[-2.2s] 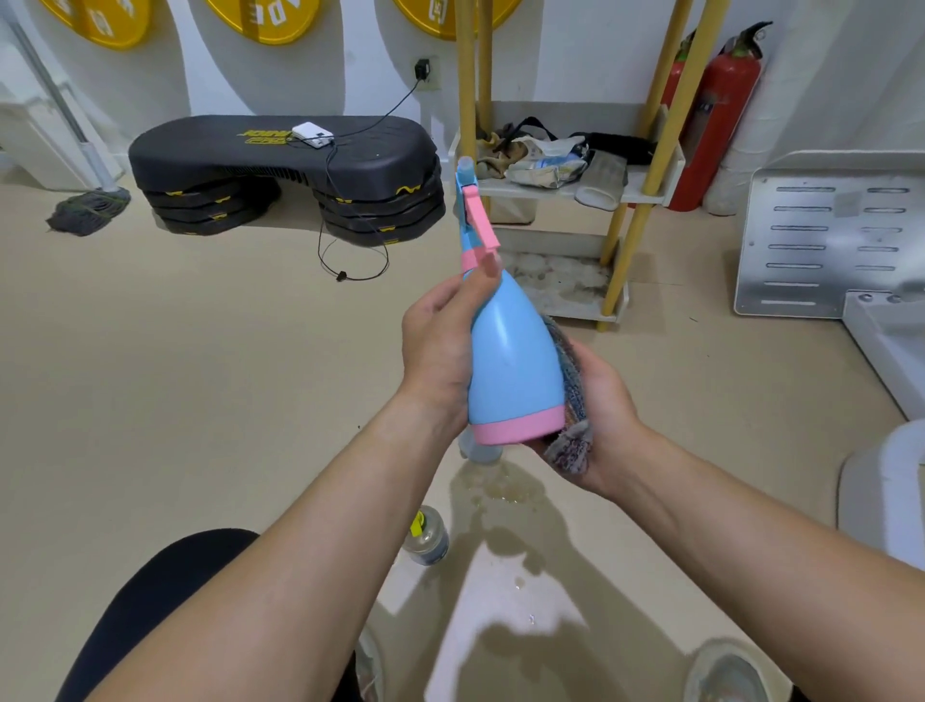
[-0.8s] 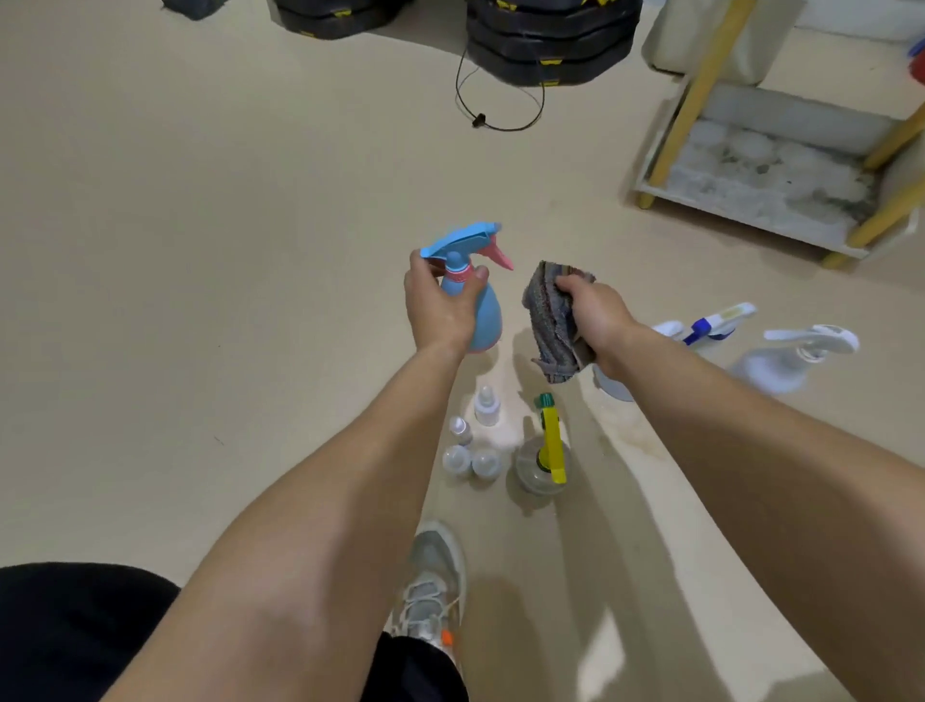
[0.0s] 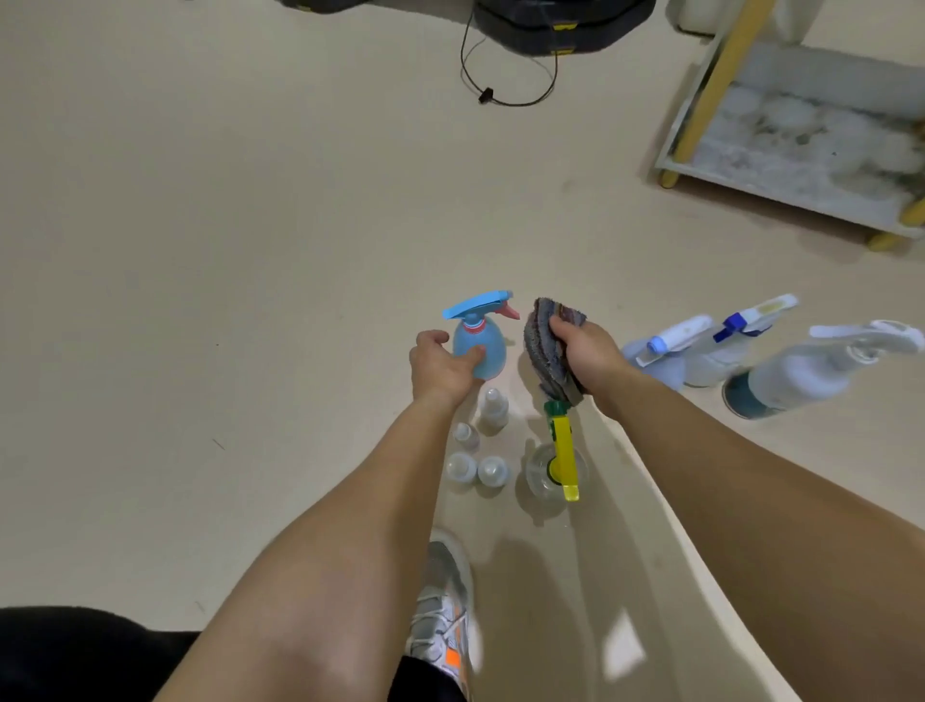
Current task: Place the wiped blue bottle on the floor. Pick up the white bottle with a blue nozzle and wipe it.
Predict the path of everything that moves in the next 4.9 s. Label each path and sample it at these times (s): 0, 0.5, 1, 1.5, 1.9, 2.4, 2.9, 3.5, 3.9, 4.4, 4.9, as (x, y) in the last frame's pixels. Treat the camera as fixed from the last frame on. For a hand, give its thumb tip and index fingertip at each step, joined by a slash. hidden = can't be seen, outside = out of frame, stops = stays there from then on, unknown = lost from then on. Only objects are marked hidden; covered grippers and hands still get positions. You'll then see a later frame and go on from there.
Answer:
gray striped cloth: (551, 350) (734, 398) (770, 467) (731, 447) (772, 459) outside hidden hidden hidden outside outside
pale bluish-white spray bottle with light blue nozzle: (659, 359) (659, 359) (659, 359) (666, 360) (691, 390) (891, 566) outside outside outside outside outside
left hand: (481, 348)/(449, 340) (595, 341)/(595, 341) (678, 396)/(618, 376) (696, 357)/(664, 341) (713, 385)/(697, 375) outside/(905, 517) unknown
right hand: (549, 314)/(540, 332) (764, 345)/(725, 357) (796, 431)/(764, 436) (748, 415)/(726, 418) (795, 424)/(763, 421) outside unknown

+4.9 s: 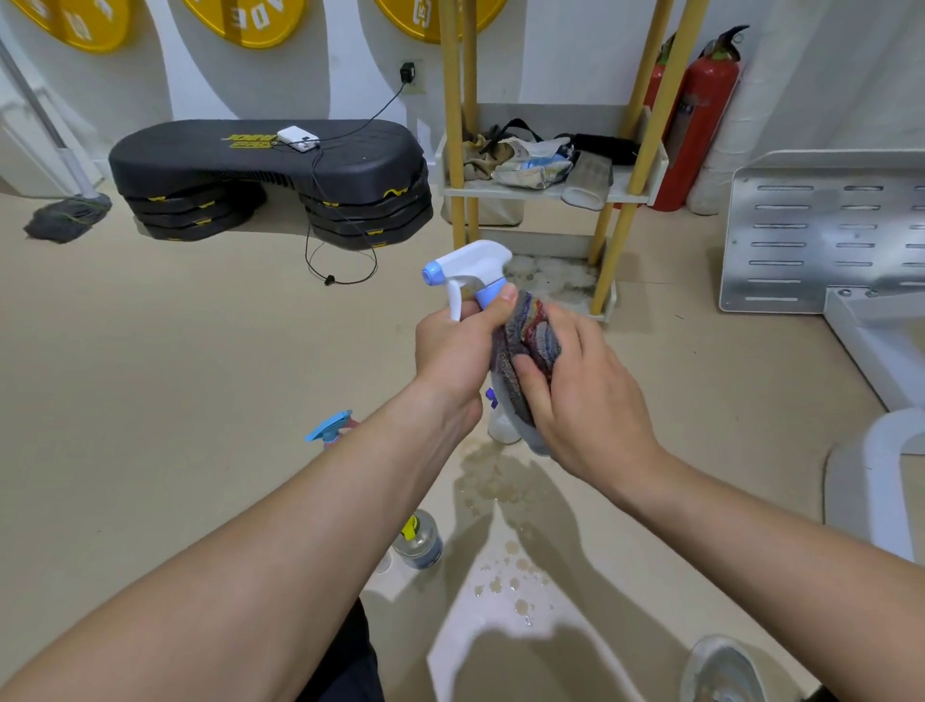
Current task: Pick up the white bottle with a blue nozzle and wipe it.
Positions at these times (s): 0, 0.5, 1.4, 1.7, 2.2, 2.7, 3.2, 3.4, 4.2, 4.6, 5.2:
gray striped cloth: (522, 355) (558, 401) (554, 399) (536, 347) (547, 391) (544, 394) (557, 397) (560, 394) (514, 379) (508, 364) (540, 344)
pale bluish-white spray bottle with light blue nozzle: (487, 304) (514, 347) (520, 330) (512, 282) (528, 335) (526, 339) (545, 357) (550, 356) (482, 307) (470, 299) (491, 342)
left hand: (514, 296)/(518, 304) (512, 284)/(518, 288) (504, 271)/(521, 303) (512, 287)/(538, 299) (515, 291)/(531, 324) (503, 278)/(499, 338) (521, 286)/(504, 364) (526, 280)/(527, 355) (463, 244)/(501, 285) (449, 238)/(497, 275) (508, 301)/(538, 297)
right hand: (524, 356)/(542, 306) (546, 337)/(519, 351) (549, 318)/(521, 349) (533, 310)/(544, 289) (553, 307)/(520, 343) (548, 301)/(519, 340) (550, 330)/(543, 349) (554, 327)/(548, 345) (527, 301)/(504, 316) (519, 321)/(510, 307) (532, 284)/(521, 242)

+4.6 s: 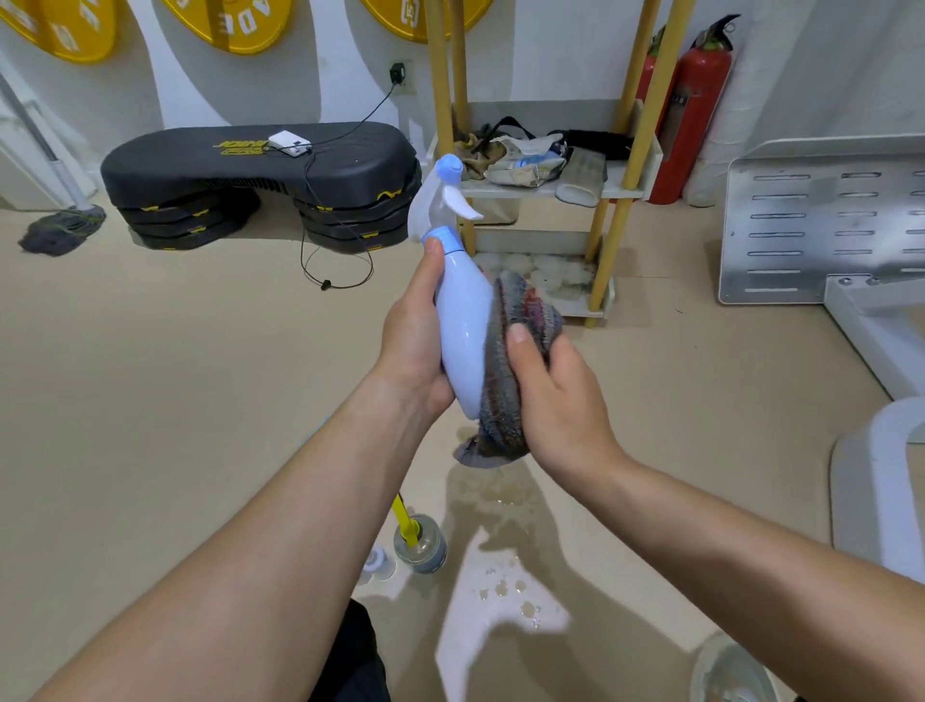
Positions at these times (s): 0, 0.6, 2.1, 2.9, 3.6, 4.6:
gray striped cloth: (503, 369) (535, 349) (494, 366) (490, 370) (531, 385) (525, 379)
pale bluish-white spray bottle with light blue nozzle: (462, 304) (485, 349) (459, 312) (470, 317) (485, 337) (486, 347)
left hand: (439, 242)/(490, 278) (501, 305)/(532, 301) (461, 266)/(495, 293) (472, 283)/(500, 306) (499, 273)/(503, 296) (494, 268)/(498, 316)
right hand: (513, 325)/(504, 311) (524, 288)/(512, 245) (504, 308)/(496, 287) (491, 339)/(473, 309) (525, 305)/(509, 302) (519, 293)/(509, 290)

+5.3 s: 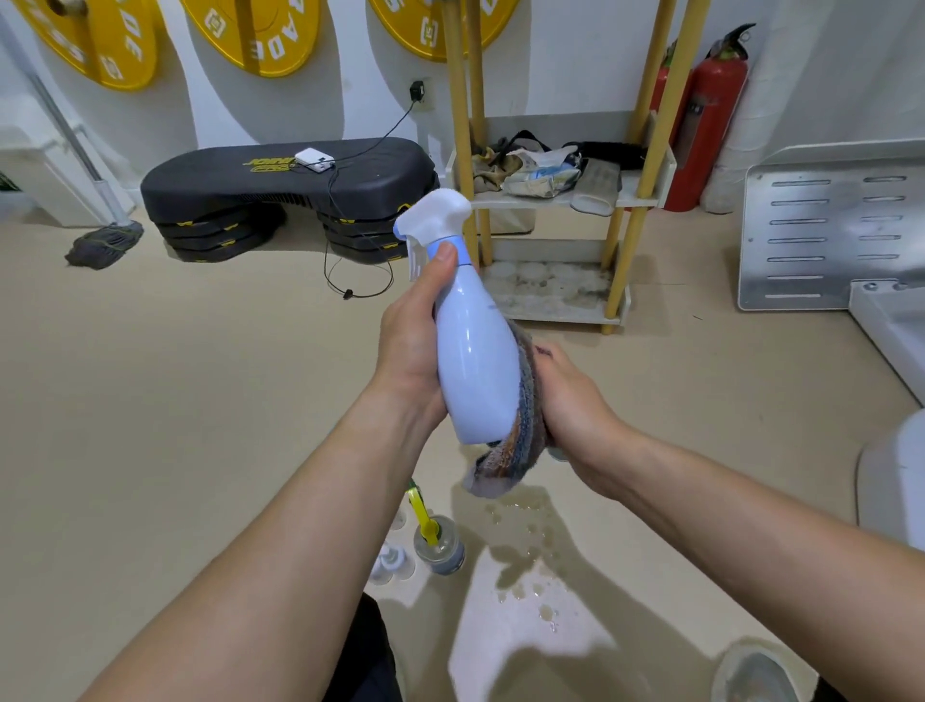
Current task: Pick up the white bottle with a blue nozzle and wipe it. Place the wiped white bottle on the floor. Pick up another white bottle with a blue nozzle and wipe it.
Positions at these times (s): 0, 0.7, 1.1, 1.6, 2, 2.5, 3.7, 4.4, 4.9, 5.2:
gray striped cloth: (520, 420) (459, 532) (325, 548) (323, 535) (326, 542) (332, 517) (567, 481) (552, 458) (502, 399) (530, 369)
pale bluish-white spray bottle with light blue nozzle: (473, 336) (381, 474) (273, 479) (299, 490) (310, 499) stops
white spray bottle with dark blue nozzle: hidden (524, 417) (524, 417) (524, 417) (524, 417) (524, 417) (524, 417) (517, 431) (534, 470) (533, 440)
left hand: (470, 250)/(475, 280) (387, 437)/(382, 438) (288, 474)/(287, 465) (314, 486)/(310, 480) (320, 503)/(317, 492) (300, 500)/(315, 495) (525, 420)/(500, 403) (517, 411)/(511, 397) (513, 426)/(513, 426) (521, 387)/(523, 381)
right hand: (523, 357)/(508, 368) (447, 465)/(440, 479) (324, 510)/(305, 515) (329, 481)/(313, 494) (327, 500)/(324, 508) (337, 495)/(324, 468) (578, 457)/(573, 450) (566, 438)/(560, 423) (505, 406)/(502, 381) (514, 342)/(515, 324)

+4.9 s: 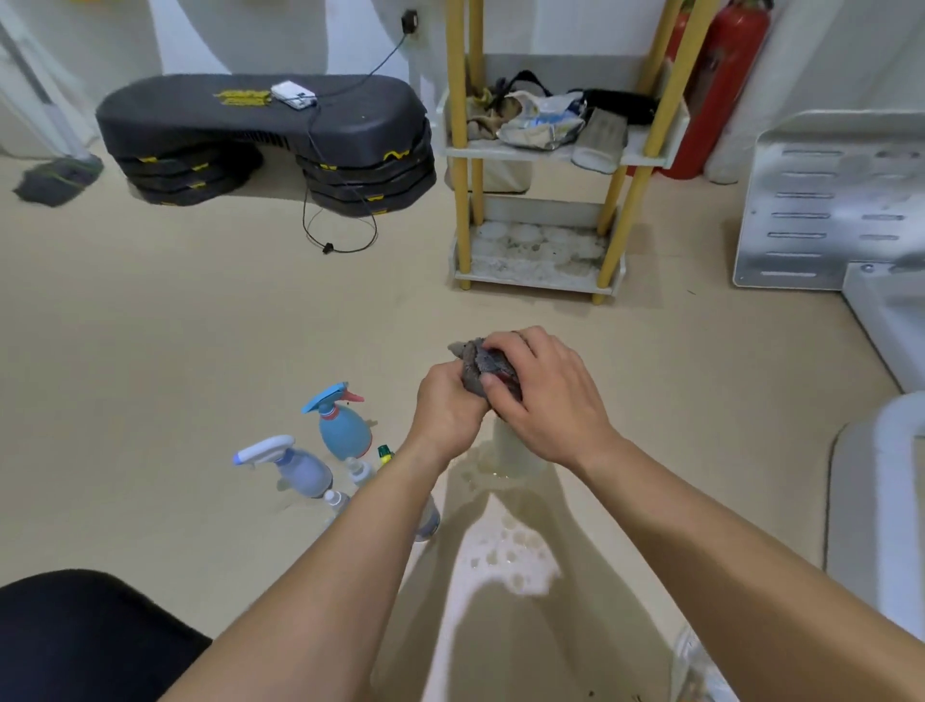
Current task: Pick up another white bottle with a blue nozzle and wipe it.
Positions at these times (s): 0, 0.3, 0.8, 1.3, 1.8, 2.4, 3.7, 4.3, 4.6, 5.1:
gray striped cloth: (484, 366) (517, 334) (550, 322) (569, 331) (517, 326) (549, 368) (549, 352) (576, 343) (548, 335) (516, 312)
white spray bottle with dark blue nozzle: (515, 441) (515, 411) (503, 368) (505, 360) (520, 311) (515, 313) (523, 289) (535, 296) (528, 293) (490, 280)
left hand: (495, 395)/(495, 396) (505, 354)/(508, 347) (522, 318)/(524, 300) (506, 285)/(505, 266) (484, 245)/(488, 227) (476, 221)/(477, 208) (492, 250)/(520, 291) (522, 251)/(544, 291) (515, 241)/(518, 292) (490, 206)/(537, 237)
right hand: (487, 374)/(485, 347) (500, 303)/(503, 282) (546, 260)/(532, 251) (571, 258)/(556, 257) (533, 286)/(548, 237) (562, 291)/(544, 302) (558, 251)/(530, 269) (568, 257)/(535, 253) (581, 245)/(551, 243) (530, 262)/(519, 203)

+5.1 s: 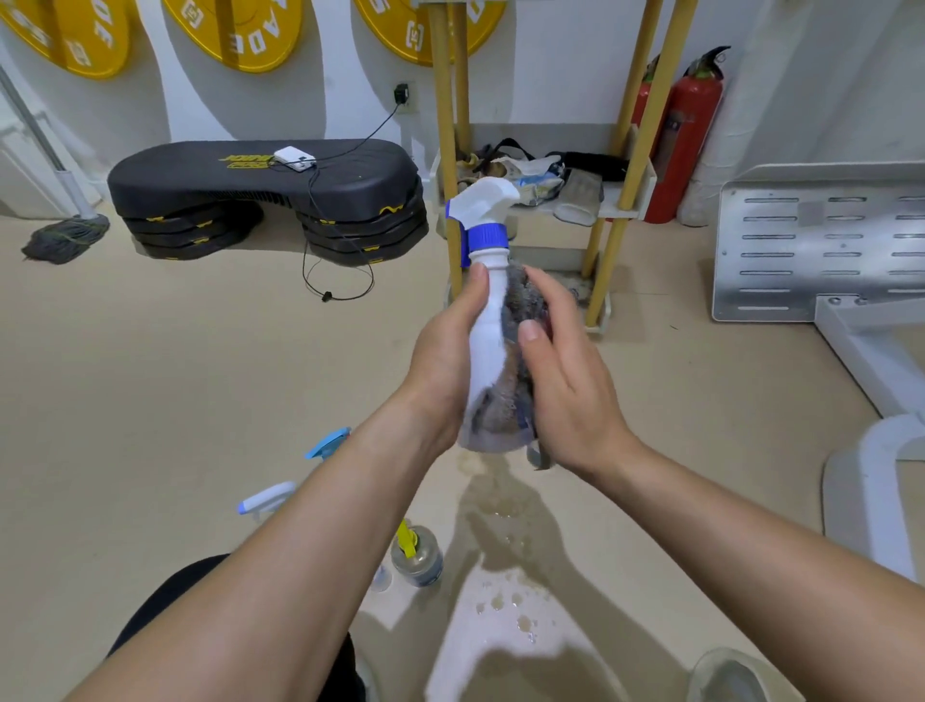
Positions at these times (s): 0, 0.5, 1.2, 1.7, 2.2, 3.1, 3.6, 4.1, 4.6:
gray striped cloth: (513, 362) (513, 383) (516, 396) (493, 380) (515, 387) (511, 399) (487, 389) (512, 393) (532, 393)
white spray bottle with dark blue nozzle: (487, 330) (485, 334) (482, 336) (481, 273) (491, 340) (472, 326) (458, 282) (481, 326) (497, 340)
left hand: (487, 271)/(528, 294) (491, 275)/(533, 304) (497, 274)/(528, 309) (470, 286)/(519, 313) (515, 268)/(512, 304) (476, 254)/(481, 294) (473, 269)/(505, 298) (489, 256)/(480, 307) (506, 275)/(497, 323)
right hand: (524, 319)/(512, 269) (518, 329)/(509, 279) (526, 335)/(527, 283) (495, 332)/(504, 270) (534, 311)/(507, 280) (519, 334)/(505, 282) (480, 335)/(480, 266) (525, 336)/(512, 286) (542, 316)/(507, 320)

